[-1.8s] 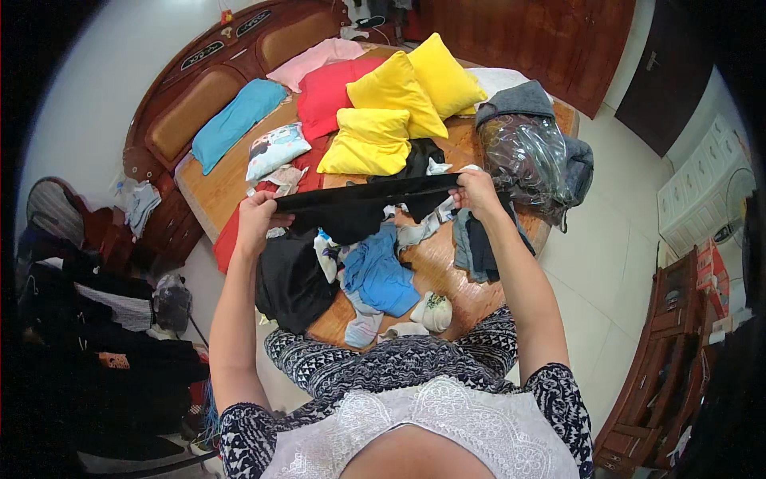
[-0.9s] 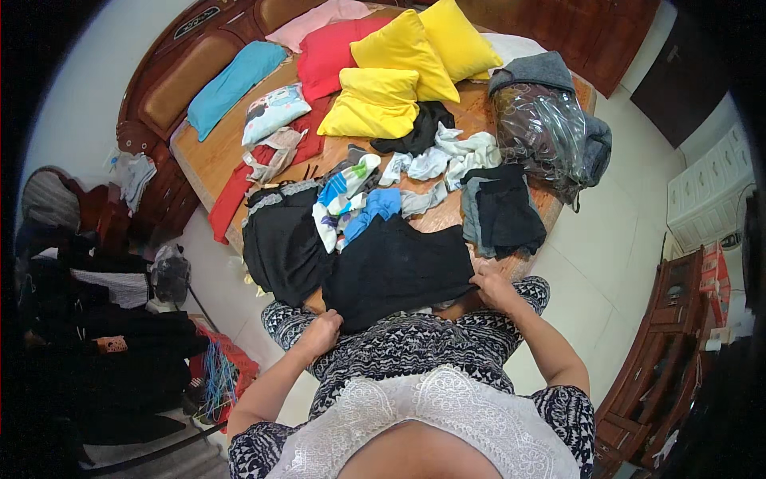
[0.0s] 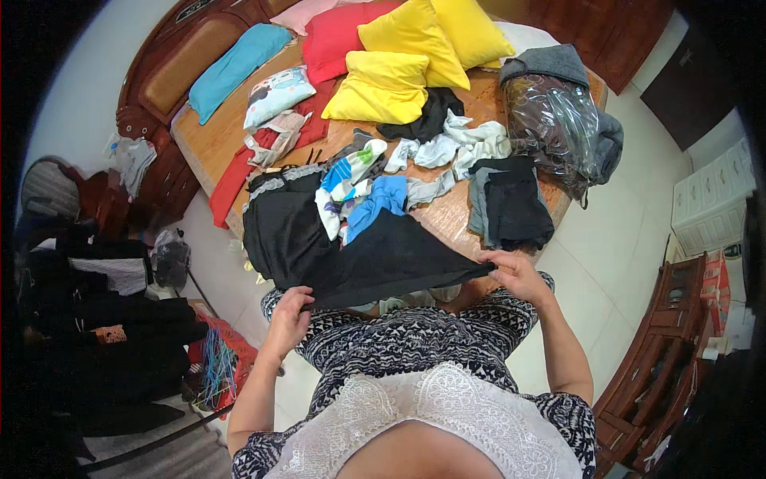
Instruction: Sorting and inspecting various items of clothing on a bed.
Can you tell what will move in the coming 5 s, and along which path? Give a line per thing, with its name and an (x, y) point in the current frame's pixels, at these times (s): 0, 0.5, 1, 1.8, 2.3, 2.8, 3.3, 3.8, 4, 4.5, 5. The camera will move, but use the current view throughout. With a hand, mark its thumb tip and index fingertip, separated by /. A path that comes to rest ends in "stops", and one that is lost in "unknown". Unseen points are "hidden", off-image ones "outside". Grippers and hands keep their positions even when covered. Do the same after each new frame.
black boxer shorts: (393, 261) (391, 248) (469, 237) (415, 263) (424, 375) (406, 248) (405, 249) (414, 223) (382, 235) (339, 227) (345, 231)
left hand: (310, 314)/(313, 302) (284, 276)/(286, 261) (357, 342)/(363, 324) (362, 299)/(362, 290) (369, 302)/(372, 294) (320, 262)/(342, 234) (334, 244)/(342, 233) (351, 243)/(370, 239) (342, 231)/(372, 224) (316, 213)/(356, 203) (305, 224)/(353, 210)
right hand: (497, 275)/(488, 265) (486, 232)/(483, 225) (553, 218)/(551, 201) (369, 373)/(359, 284) (386, 333)/(375, 289) (303, 340)/(286, 312) (333, 313)/(314, 290) (358, 266)/(337, 247) (336, 290)/(314, 276) (415, 259)/(407, 280) (426, 242)/(400, 222)

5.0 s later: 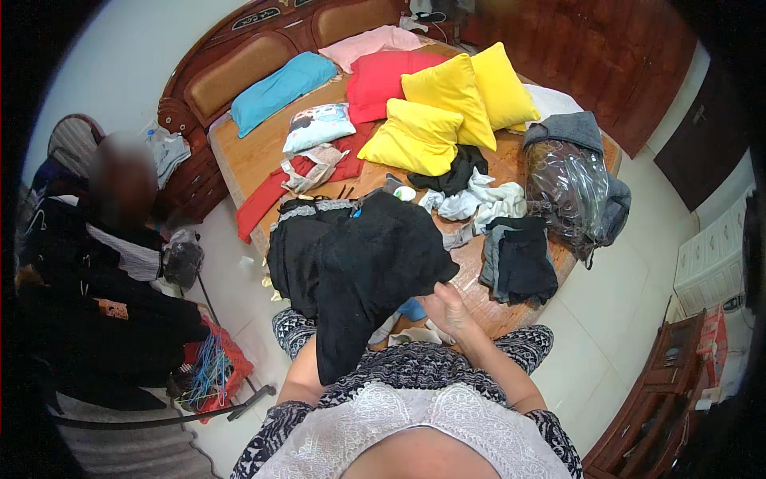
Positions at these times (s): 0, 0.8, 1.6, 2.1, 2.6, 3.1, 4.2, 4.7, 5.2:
black boxer shorts: (373, 263) (396, 261) (418, 279) (418, 267) (429, 258) (430, 260) (291, 308) (418, 323) (507, 299)
left hand: (340, 251)/(384, 246) (336, 221)/(397, 213) (379, 250)/(393, 249) (366, 254)/(377, 244) (355, 251)/(361, 251) (354, 252)/(359, 252) (261, 277)/(265, 272) (412, 323)/(421, 309) (368, 289)/(368, 286)
right hand: (444, 284)/(422, 264) (462, 273)/(449, 257) (473, 265)/(457, 256) (479, 275)/(474, 267) (476, 289)/(472, 276) (477, 284)/(473, 278) (446, 319)/(443, 317) (415, 334)/(408, 310) (508, 282)/(518, 282)

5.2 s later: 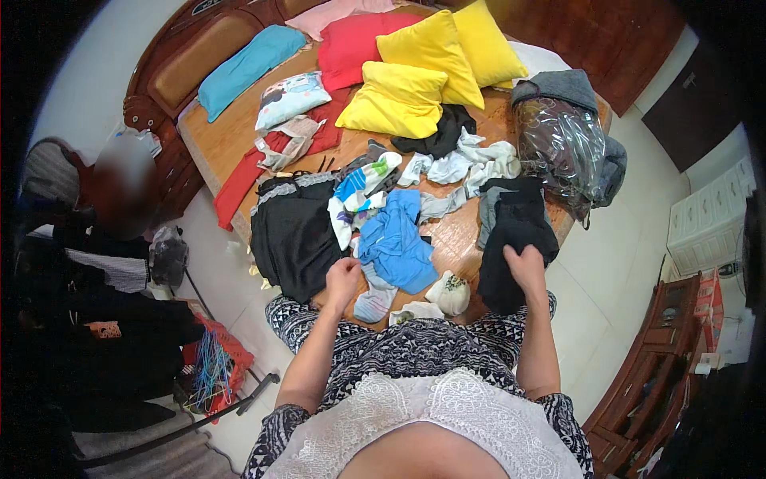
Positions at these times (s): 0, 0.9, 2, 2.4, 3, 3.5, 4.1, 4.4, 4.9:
blue boxer shorts: (395, 242) (398, 218) (406, 118) (393, 117) (373, 256) (378, 260) (378, 260) (382, 257) (370, 215)
left hand: (361, 266)/(361, 262) (380, 175)/(399, 174) (297, 57)/(311, 57) (303, 63)/(314, 61) (373, 334)/(382, 329) (351, 285)/(349, 288) (378, 197)/(371, 187) (358, 185)/(359, 185) (276, 125)/(285, 119)
right hand: (509, 249)/(518, 248) (421, 260)/(422, 243) (529, 77)/(515, 62) (519, 79)/(490, 65) (468, 282)/(464, 288) (423, 290)/(421, 290) (411, 303)/(411, 293) (421, 305)/(419, 284) (478, 234)/(480, 230)

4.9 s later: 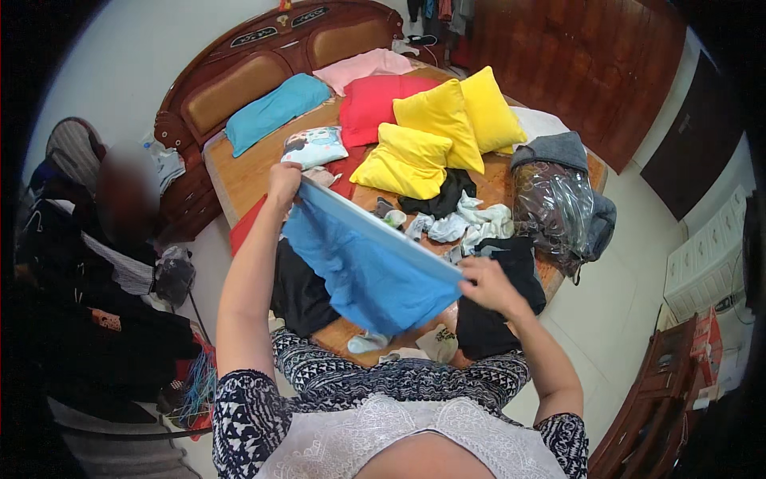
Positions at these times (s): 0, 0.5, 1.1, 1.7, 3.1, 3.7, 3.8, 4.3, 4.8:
blue boxer shorts: (371, 263) (407, 208) (418, 256) (409, 288) (400, 320) (389, 321) (390, 321) (389, 319) (435, 222)
left hand: (296, 173)/(303, 169) (314, 160)/(320, 165) (328, 222)/(328, 221) (299, 263)/(299, 262) (418, 319)/(423, 314) (374, 306)/(376, 302) (367, 306)/(369, 302) (360, 296)/(362, 295) (394, 223)/(397, 216)
right hand: (466, 285)/(468, 281) (516, 210)/(518, 208) (518, 237)/(516, 233) (527, 272)/(525, 269) (438, 316)/(440, 288) (428, 330)/(424, 322) (429, 327)/(424, 318) (434, 315)/(431, 308) (485, 236)/(482, 227)

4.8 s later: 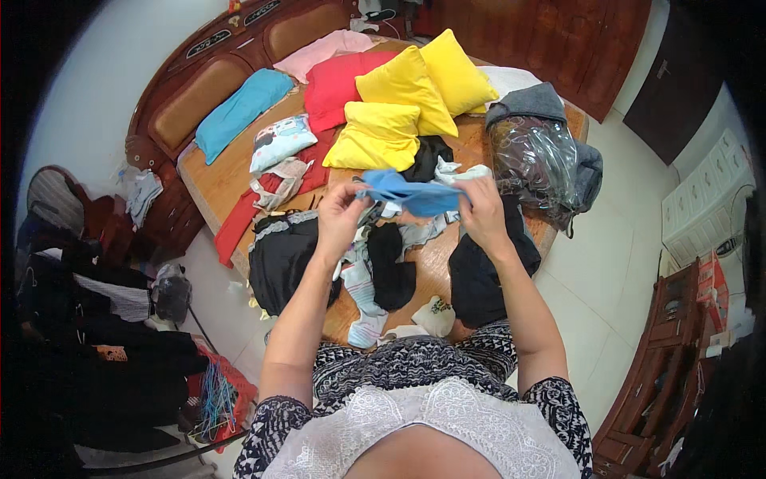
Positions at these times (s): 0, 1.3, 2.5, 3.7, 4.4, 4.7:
blue boxer shorts: (410, 194) (409, 246) (412, 259) (409, 241) (408, 293) (408, 293)
black shorts with grey lining: (429, 158) (429, 158) (429, 158) (405, 146) (395, 148) (376, 256)
left hand: (369, 201)/(371, 193) (387, 308)/(386, 303) (389, 305)/(388, 299) (391, 309)/(390, 303) (398, 286)/(393, 282) (381, 228)/(392, 217)
right hand: (465, 201)/(461, 191) (435, 222)/(434, 214) (454, 149)/(448, 146) (427, 130)/(421, 125) (493, 90)/(443, 60) (446, 271)/(420, 283)

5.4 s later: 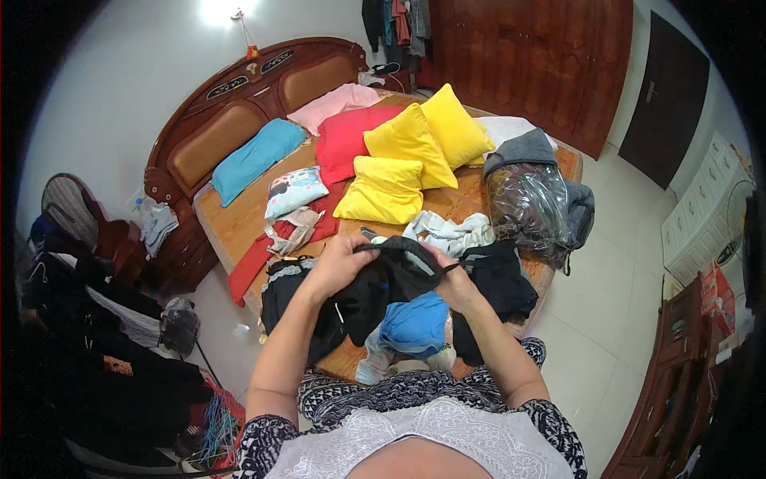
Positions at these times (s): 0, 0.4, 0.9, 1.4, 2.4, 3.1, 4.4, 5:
black shorts with grey lining: (381, 281) (361, 295) (353, 256) (346, 236) (331, 235) (343, 259) (371, 231) (380, 221)
left hand: (378, 256)/(380, 255) (375, 240)/(380, 236) (336, 202)/(336, 198) (298, 181)/(303, 174) (265, 198)/(273, 192) (268, 201)/(287, 183) (287, 215)/(278, 217) (302, 213)/(307, 206)
right hand: (440, 254)/(421, 244) (402, 255)/(401, 224) (409, 232)/(413, 210) (383, 273)/(391, 256) (383, 258)/(401, 251) (404, 263)/(397, 249) (470, 165)/(460, 162) (458, 189)/(457, 180)

